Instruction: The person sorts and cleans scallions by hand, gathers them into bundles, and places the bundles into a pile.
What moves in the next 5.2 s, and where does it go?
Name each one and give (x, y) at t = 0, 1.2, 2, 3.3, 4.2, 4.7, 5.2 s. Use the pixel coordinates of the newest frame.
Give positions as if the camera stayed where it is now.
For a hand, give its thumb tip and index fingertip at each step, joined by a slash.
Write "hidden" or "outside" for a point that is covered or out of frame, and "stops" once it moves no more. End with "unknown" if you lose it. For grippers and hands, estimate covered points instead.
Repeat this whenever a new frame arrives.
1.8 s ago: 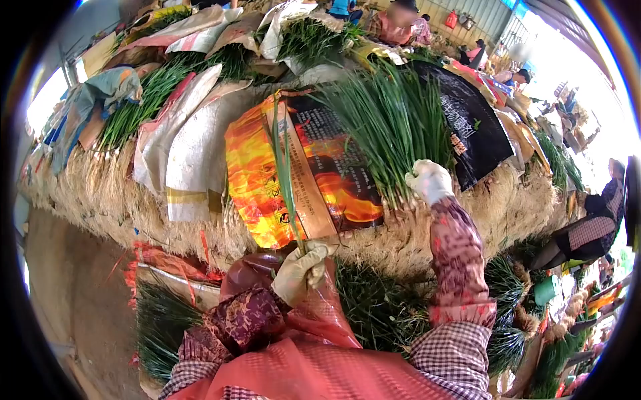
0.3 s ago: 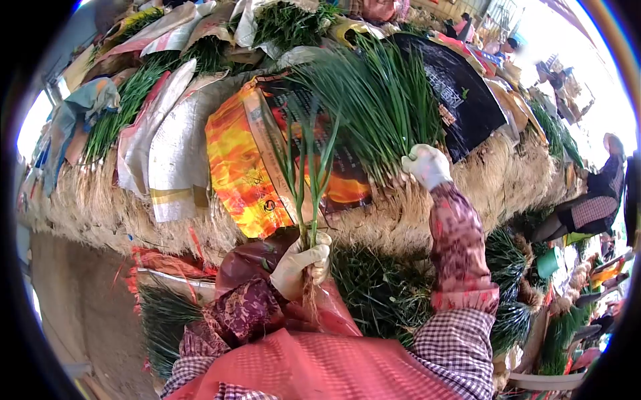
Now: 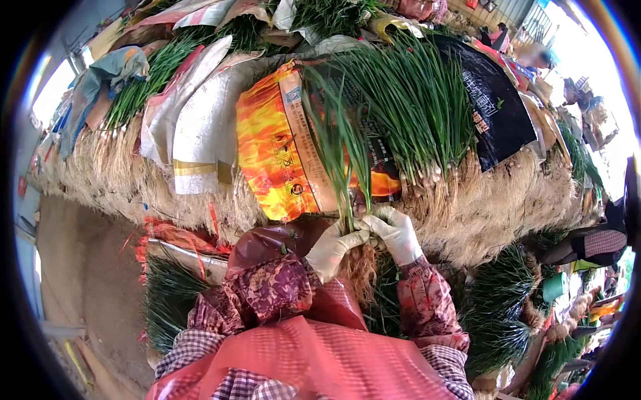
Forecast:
bunch of green scallions: (344, 175) (337, 181) (345, 182) (309, 164) (307, 169) (307, 178) (314, 179)
left hand: (366, 234)/(367, 227) (350, 235)/(352, 231) (366, 235)/(371, 229) (349, 226)/(349, 219) (331, 248)/(337, 235) (326, 245)/(337, 242) (336, 240)/(341, 232)
right hand: (368, 216)/(366, 217) (446, 149)/(453, 154) (370, 261)/(371, 250) (380, 197)/(377, 196) (366, 202)/(363, 211) (341, 218)/(350, 224) (411, 171)/(417, 167)

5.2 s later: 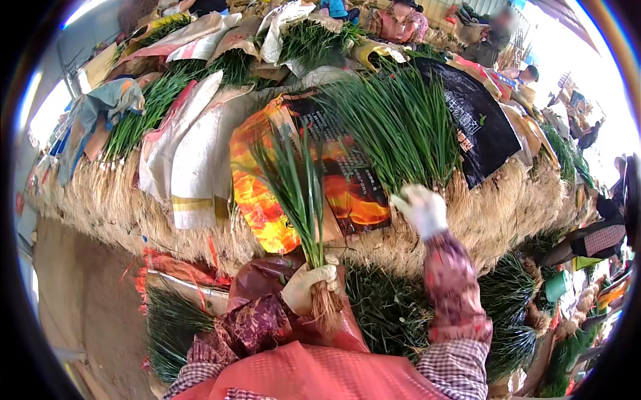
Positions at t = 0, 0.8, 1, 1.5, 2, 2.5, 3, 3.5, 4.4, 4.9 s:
bunch of green scallions: (306, 215) (298, 221) (306, 219) (305, 211) (301, 218) (290, 225) (287, 215) (271, 222) (283, 208) (297, 201)
left hand: (329, 271)/(334, 263) (330, 265)/(333, 263) (333, 276)/(338, 265) (337, 267)/(341, 262) (338, 272)/(339, 263) (320, 267)/(321, 252) (325, 263)/(327, 255) (300, 270)/(305, 262) (314, 264)/(319, 249) (331, 255)/(336, 246)
right hand: (398, 199)/(404, 194) (344, 269)/(338, 266) (349, 243)/(347, 240) (378, 204)/(380, 202) (336, 237)/(338, 240) (386, 195)/(396, 200) (329, 236)/(334, 238) (382, 284)/(388, 273) (418, 213)/(424, 210) (389, 189)/(394, 194)

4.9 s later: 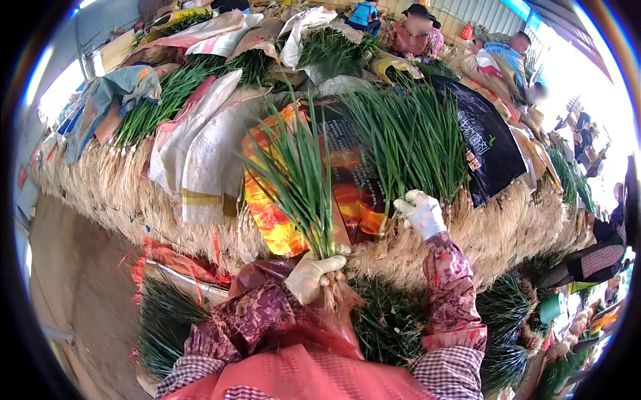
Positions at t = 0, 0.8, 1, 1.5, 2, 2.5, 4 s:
bunch of green scallions: (311, 205) (306, 220) (313, 228) (305, 229) (313, 216) (307, 231) (298, 229)
left hand: (339, 261)/(344, 252) (331, 267)/(332, 262) (333, 275)/(334, 268) (318, 270)/(330, 256) (345, 264)/(346, 259) (324, 279)/(340, 269) (334, 272)/(336, 264)
right hand: (399, 201)/(403, 206) (379, 313)/(384, 305) (346, 250)/(339, 250) (390, 252)/(399, 232) (349, 249)/(340, 238) (339, 236)/(327, 232) (345, 255)/(345, 260)

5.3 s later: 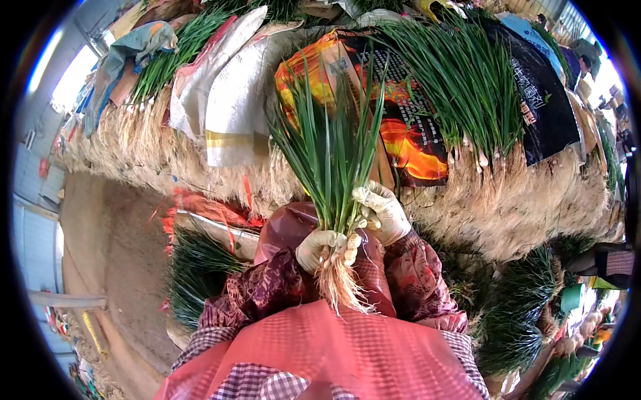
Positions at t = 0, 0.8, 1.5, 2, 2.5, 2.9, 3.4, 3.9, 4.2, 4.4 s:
bunch of green scallions: (335, 180) (326, 180) (315, 177) (248, 188) (160, 238) (222, 249) hidden hidden hidden hidden
left hand: (339, 242)/(359, 235) (349, 234)/(352, 222) (341, 231)/(346, 203) (264, 253)/(280, 227) (189, 266)/(187, 241) (248, 261)/(245, 258) (249, 273)/(249, 270) (248, 197)/(246, 187) (264, 174)/(272, 160) (317, 163)/(328, 146)
right hand: (359, 190)/(356, 191) (379, 230)/(382, 223) (361, 304)/(355, 299) (291, 239)/(291, 247) (342, 194)/(343, 201) (409, 212)/(407, 211) (391, 267)/(391, 260) (440, 311)/(439, 305) (436, 327)/(441, 317) (438, 311)/(450, 296)

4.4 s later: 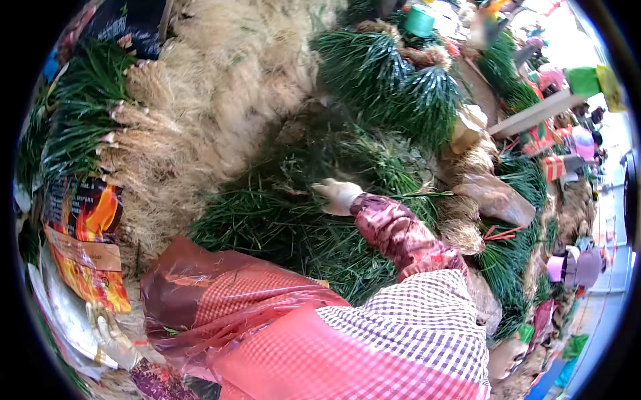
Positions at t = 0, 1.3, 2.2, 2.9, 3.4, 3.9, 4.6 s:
bunch of green scallions: hidden hidden (83, 205) (85, 225) (77, 237) (90, 228) (86, 249)
left hand: (99, 323)/(88, 306) (119, 330)/(114, 320) (119, 240)/(124, 232) (107, 260)/(119, 246) (101, 265)/(110, 257) (114, 245)/(127, 232) (101, 276)/(115, 263)
right hand: (325, 208)/(315, 185) (178, 300)/(171, 292) (106, 239)/(113, 231) (186, 231)/(197, 218) (160, 230)/(167, 228) (120, 231)/(125, 232) (125, 287)/(123, 273)

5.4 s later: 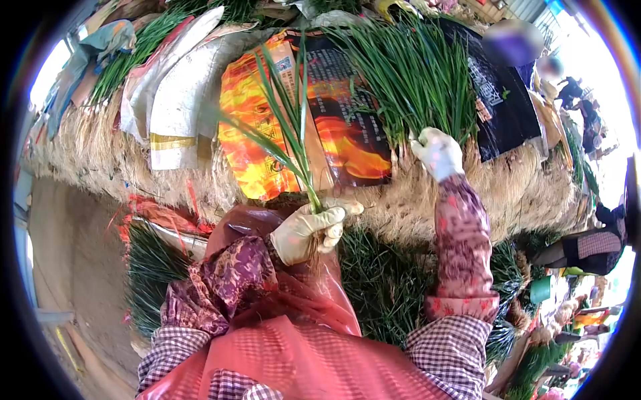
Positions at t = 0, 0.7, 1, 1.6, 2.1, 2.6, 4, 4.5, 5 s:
bunch of green scallions: (298, 155) (298, 187) (296, 176) (316, 166) (301, 167) (340, 159) (311, 181) (288, 191) (279, 156)
left hand: (338, 212)/(356, 209) (314, 237)/(327, 237) (316, 226)/(334, 224) (351, 219)/(358, 213) (327, 215)/(334, 207) (343, 213)/(350, 207) (311, 250)/(320, 233) (285, 253)/(298, 255) (306, 219)/(316, 214)
right hand: (412, 142)/(421, 141) (384, 225)/(382, 227) (414, 223)/(419, 215) (367, 191)/(363, 191) (356, 204)/(357, 206) (391, 194)/(385, 199) (336, 248)/(332, 241) (363, 237)/(355, 246) (392, 141)/(397, 143)

